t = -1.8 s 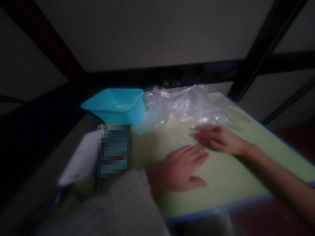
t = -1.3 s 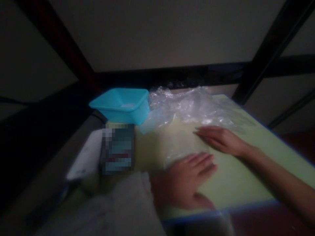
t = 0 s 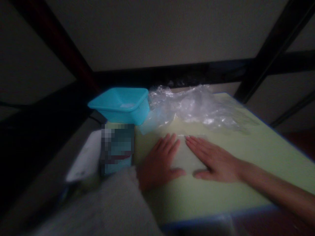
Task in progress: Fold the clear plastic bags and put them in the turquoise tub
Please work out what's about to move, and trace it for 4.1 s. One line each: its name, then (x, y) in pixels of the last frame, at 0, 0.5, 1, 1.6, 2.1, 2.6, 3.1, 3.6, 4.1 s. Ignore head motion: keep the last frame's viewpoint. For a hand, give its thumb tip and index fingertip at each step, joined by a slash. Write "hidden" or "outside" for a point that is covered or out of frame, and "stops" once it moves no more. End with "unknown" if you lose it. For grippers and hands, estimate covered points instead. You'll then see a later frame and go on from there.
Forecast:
small clear plastic bag: (186, 155) (187, 154) (188, 154) (188, 156) (189, 155) (188, 155) (188, 154) (187, 152) (188, 149)
left hand: (187, 174)/(181, 143) (183, 162)/(187, 145) (186, 165)/(188, 143) (184, 200)/(188, 156) (175, 191)/(182, 157) (175, 187)/(178, 163) (175, 184)/(179, 163) (175, 181)/(179, 163) (170, 167)/(179, 160)

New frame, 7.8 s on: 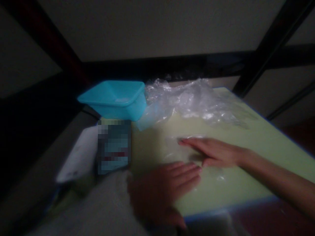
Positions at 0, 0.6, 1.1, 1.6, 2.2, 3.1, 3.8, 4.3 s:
left hand: (198, 234)/(203, 181) (193, 217)/(202, 179) (177, 163)/(184, 145) (182, 176)/(183, 145) (189, 191)/(191, 147) (192, 226)/(204, 183) (179, 163)/(175, 139) (171, 152)/(172, 133)
right hand: (203, 169)/(182, 141) (202, 158)/(187, 138) (199, 157)/(184, 145) (210, 183)/(187, 144) (212, 182)/(189, 139) unknown

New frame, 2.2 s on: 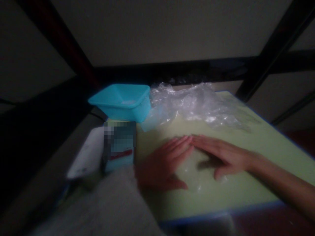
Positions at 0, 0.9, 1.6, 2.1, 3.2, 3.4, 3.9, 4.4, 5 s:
small clear plastic bag: (196, 161) (196, 160) (196, 161) (196, 160) (185, 169) (183, 169) (182, 169) (183, 168) (184, 166)
left hand: (191, 192)/(194, 149) (194, 227)/(206, 185) (181, 165)/(178, 141) (174, 153)/(175, 135) (176, 154)/(177, 138) (173, 149)/(176, 133) (166, 144)/(171, 132) (167, 143)/(169, 133) (166, 141)/(167, 135)

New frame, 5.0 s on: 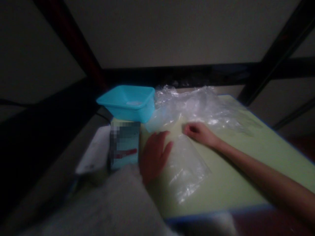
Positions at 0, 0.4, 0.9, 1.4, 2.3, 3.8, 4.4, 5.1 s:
small clear plastic bag: (186, 167) (186, 166) (184, 164) (188, 150) (189, 148) (188, 150) (187, 152) (187, 153)
left hand: (169, 142)/(170, 136) (170, 141)/(170, 136) (170, 143)/(171, 136) (172, 149)/(175, 139) (208, 203)/(216, 172) (209, 210)/(216, 173) (187, 165)/(182, 142) (177, 148)/(177, 135)
right hand: (183, 132)/(187, 136) (185, 133)/(186, 137) (186, 133)/(187, 137) (200, 129)/(201, 131) (195, 143)/(197, 142) (195, 125)/(198, 129) (189, 159)/(184, 133) (189, 167)/(182, 133)

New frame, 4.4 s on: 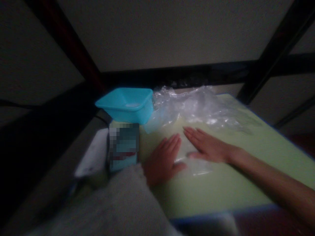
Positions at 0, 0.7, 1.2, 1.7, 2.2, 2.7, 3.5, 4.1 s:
left hand: (187, 166)/(182, 142) (176, 148)/(176, 135) (176, 153)/(182, 148) (185, 159)/(181, 136) (189, 167)/(180, 139) (187, 175)/(183, 141) (171, 147)/(176, 151) (170, 146)/(174, 151)
right hand: (189, 159)/(183, 133) (188, 167)/(181, 133) (189, 171)/(182, 137) unknown

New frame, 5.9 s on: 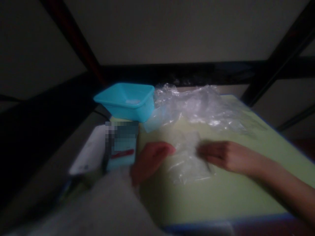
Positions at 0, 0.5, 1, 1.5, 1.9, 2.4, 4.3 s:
left hand: (172, 148)/(175, 153) (171, 149)/(175, 155) (184, 156)/(187, 139) (188, 165)/(185, 140) (182, 166)/(181, 141) (181, 165)/(179, 141) (170, 145)/(171, 140)
right hand: (209, 159)/(202, 158) (209, 160)/(202, 159) (196, 155)/(187, 136) unknown

